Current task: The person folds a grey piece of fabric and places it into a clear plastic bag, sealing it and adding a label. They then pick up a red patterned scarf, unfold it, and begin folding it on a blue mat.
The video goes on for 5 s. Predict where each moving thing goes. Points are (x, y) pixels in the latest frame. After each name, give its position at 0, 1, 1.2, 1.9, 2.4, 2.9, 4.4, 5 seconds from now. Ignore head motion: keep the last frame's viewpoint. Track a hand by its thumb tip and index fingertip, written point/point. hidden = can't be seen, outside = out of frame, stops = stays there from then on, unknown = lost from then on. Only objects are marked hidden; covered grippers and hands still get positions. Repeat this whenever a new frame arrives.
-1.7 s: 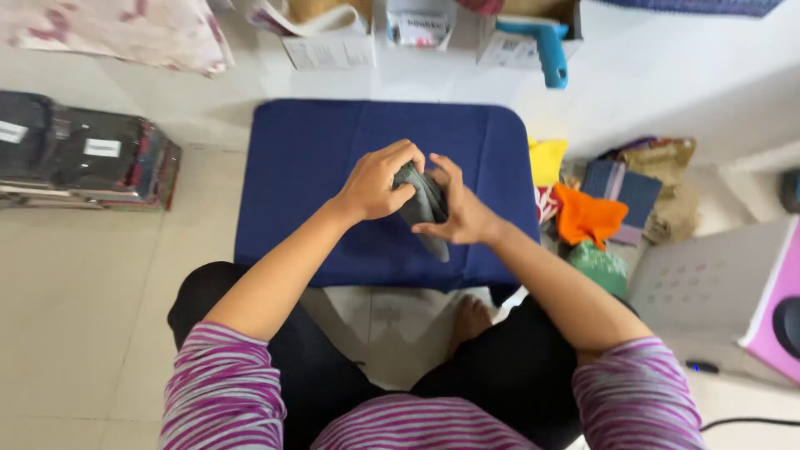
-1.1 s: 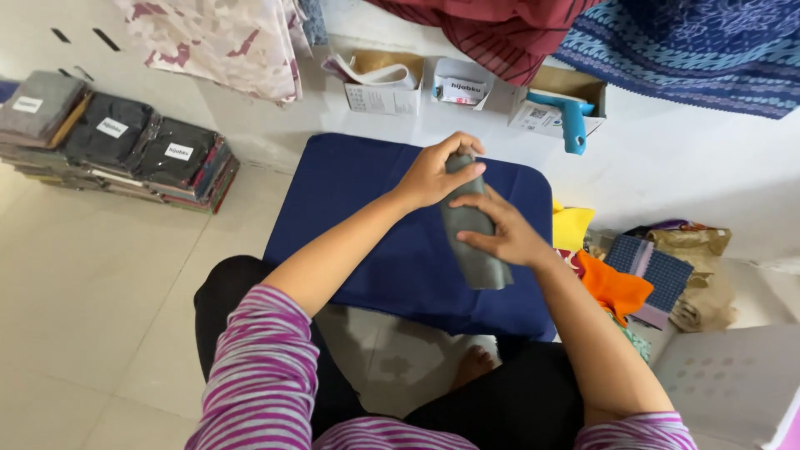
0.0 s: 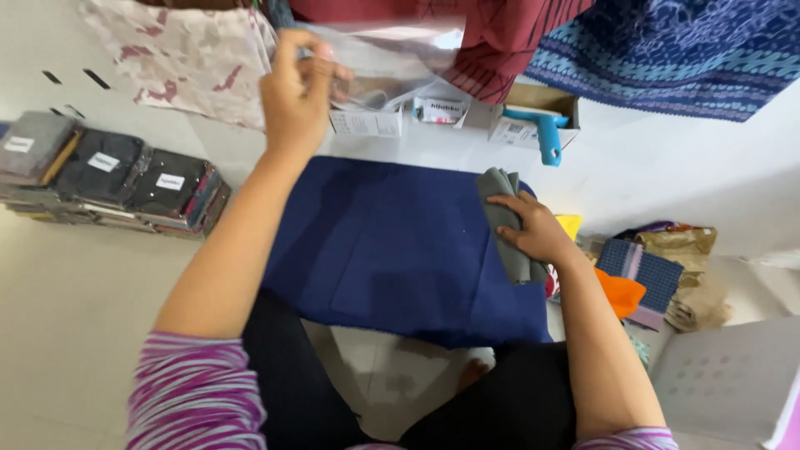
folded grey fabric: (508, 226) (484, 236) (483, 234) (488, 239) (489, 241) (428, 252) (407, 239) (464, 239)
clear plastic bag: (381, 63) (352, 221) (357, 221) (363, 227) (363, 224) (366, 221) (383, 175) (378, 184)
left hand: (327, 49)/(321, 55) (319, 232)/(322, 237) (348, 234)/(337, 235) (381, 266)/(376, 265) (386, 255)/(384, 256) (393, 236)/(390, 234) (374, 189)/(373, 199) (338, 198)/(343, 191)
right hand: (499, 230)/(488, 200) (477, 241)/(462, 218) (476, 240)/(461, 217) (483, 246)/(467, 224) (487, 248)/(468, 227) (441, 263)/(417, 261) (408, 241)/(394, 215) (460, 240)/(442, 218)

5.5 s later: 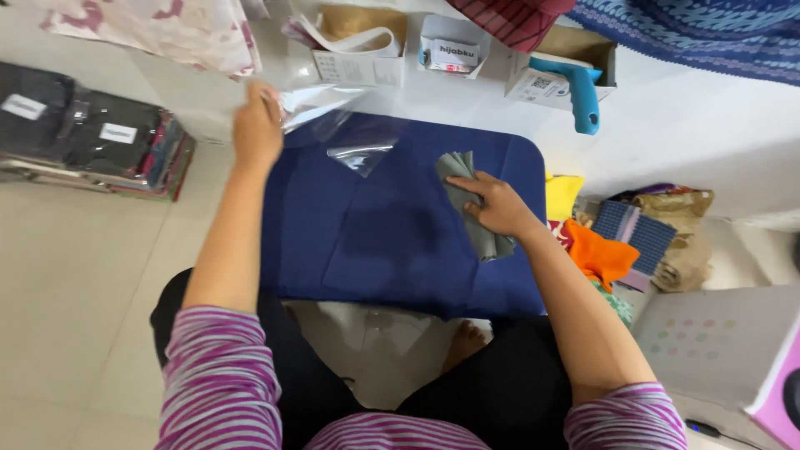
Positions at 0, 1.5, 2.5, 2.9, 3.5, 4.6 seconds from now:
folded grey fabric: (472, 206) (438, 263) (426, 236) (410, 226) (400, 236) (404, 233)
clear plastic bag: (335, 122) (360, 205) (360, 194) (358, 185) stops
left hand: (268, 95)/(271, 96) (388, 243)/(384, 240) (394, 212)/(393, 210) (398, 212)/(400, 207) (374, 209)/(379, 196) (356, 220)/(324, 222)
right hand: (468, 206)/(446, 178) (446, 273)/(415, 261) (428, 242)/(407, 236) (407, 231)/(393, 221) (412, 234)/(407, 225) (425, 250)/(440, 237)

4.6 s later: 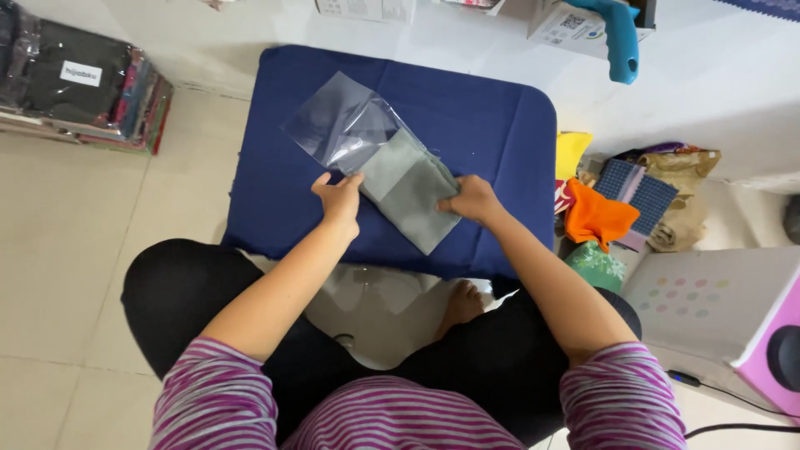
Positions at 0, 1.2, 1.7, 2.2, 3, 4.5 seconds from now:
folded grey fabric: (410, 190) (419, 150) (395, 153) (387, 157) (369, 148) (352, 147)
clear plastic bag: (356, 135) (340, 128) (327, 137) (319, 146) (305, 144) (329, 141)
left hand: (360, 175)/(324, 178) (389, 165)/(365, 147) (390, 176)/(368, 156) (388, 175)/(368, 154) (376, 153)/(353, 135) (398, 170)/(376, 149)
right hand: (432, 208)/(447, 195) (433, 163)/(438, 145) (413, 165)/(417, 146) (408, 171)/(410, 150) (394, 164)/(395, 147) (388, 145)/(394, 138)

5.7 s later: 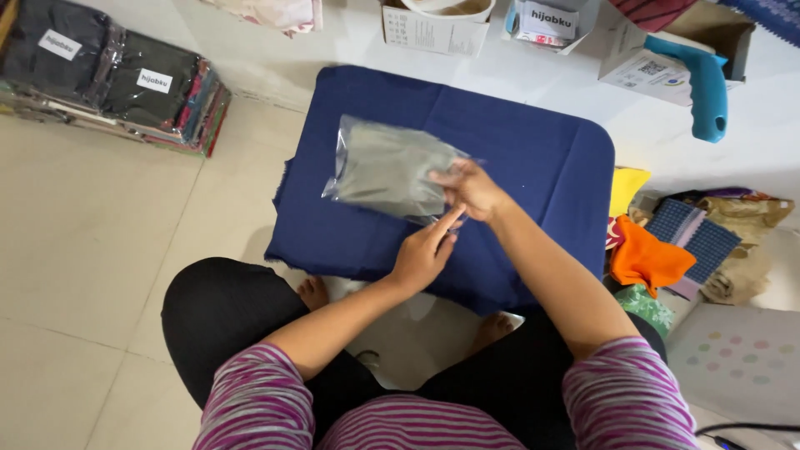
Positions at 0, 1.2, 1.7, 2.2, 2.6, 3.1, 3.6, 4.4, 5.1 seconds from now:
folded grey fabric: (398, 170) (393, 172) (384, 167) (389, 168) (390, 168) (391, 162) (381, 161) (397, 171) (395, 168)
left hand: (456, 235)/(463, 208) (411, 179)/(403, 146) (418, 178)/(415, 145) (444, 188)/(439, 146) (460, 204)/(458, 162) (412, 160)/(402, 133) (444, 184)/(446, 153) (384, 158)/(381, 132) (402, 169)/(382, 140)
right hand: (432, 177)/(430, 169) (425, 182)/(426, 174) (422, 170)/(415, 160) (431, 162)/(412, 159) (427, 161)/(413, 163) (426, 162)/(431, 165) (417, 163)/(413, 161) (433, 178)/(440, 169) (468, 160)/(461, 161)

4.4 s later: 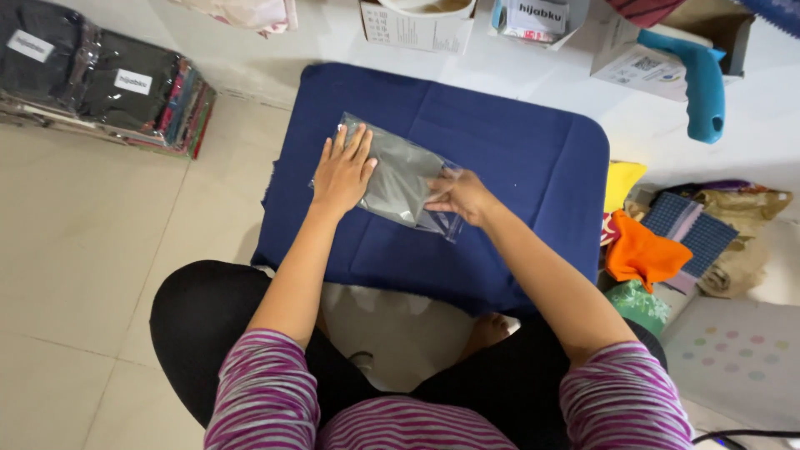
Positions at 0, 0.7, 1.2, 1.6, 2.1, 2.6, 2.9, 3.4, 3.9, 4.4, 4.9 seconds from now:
folded grey fabric: (389, 174) (387, 171) (400, 208) (414, 180) (428, 214) (472, 221) (469, 227) (463, 224) (443, 218) stops
clear plastic bag: (391, 176) (397, 171) (405, 197) (421, 161) (429, 180) (474, 200) (474, 201) (466, 203) (446, 199) stops
left hand: (375, 161)/(371, 133) (394, 172)/(372, 141) (417, 147)/(397, 135) (430, 138)/(428, 126) (385, 134)/(392, 137) (426, 170)/(428, 157) (430, 168)/(427, 153) (423, 159)/(415, 132) (432, 160)/(428, 138) (441, 211)/(443, 177) (443, 214)/(443, 180)
right hand: (426, 181)/(434, 171) (461, 162)/(455, 162) (466, 191)/(478, 182) (468, 158)/(471, 138) (498, 149)/(500, 139) (551, 187)/(559, 185) (550, 184)/(560, 184) (541, 189)/(550, 184) (518, 163)/(531, 152) (442, 213)/(463, 180) (443, 217)/(461, 184)

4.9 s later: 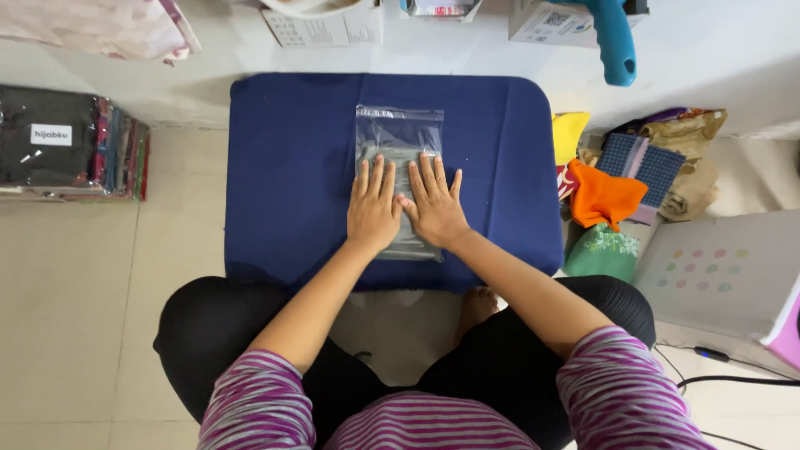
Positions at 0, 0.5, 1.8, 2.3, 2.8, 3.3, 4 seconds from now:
folded grey fabric: (399, 202) (399, 202) (331, 186) (253, 183) (356, 203) stops
clear plastic bag: (399, 184) (399, 184) (335, 156) (280, 161) (383, 196) stops
left hand: (400, 197)/(392, 164) (395, 205)/(386, 173) (260, 169)/(252, 156) (305, 210)/(303, 212) (405, 206)/(402, 199) (357, 195)/(344, 163) (347, 177)/(330, 144)
right hand: (400, 201)/(410, 165) (399, 229)/(397, 192) (398, 135)/(397, 132) (341, 125)/(340, 121) (472, 131)/(468, 127) (359, 205)/(369, 166) (402, 133)/(402, 99)

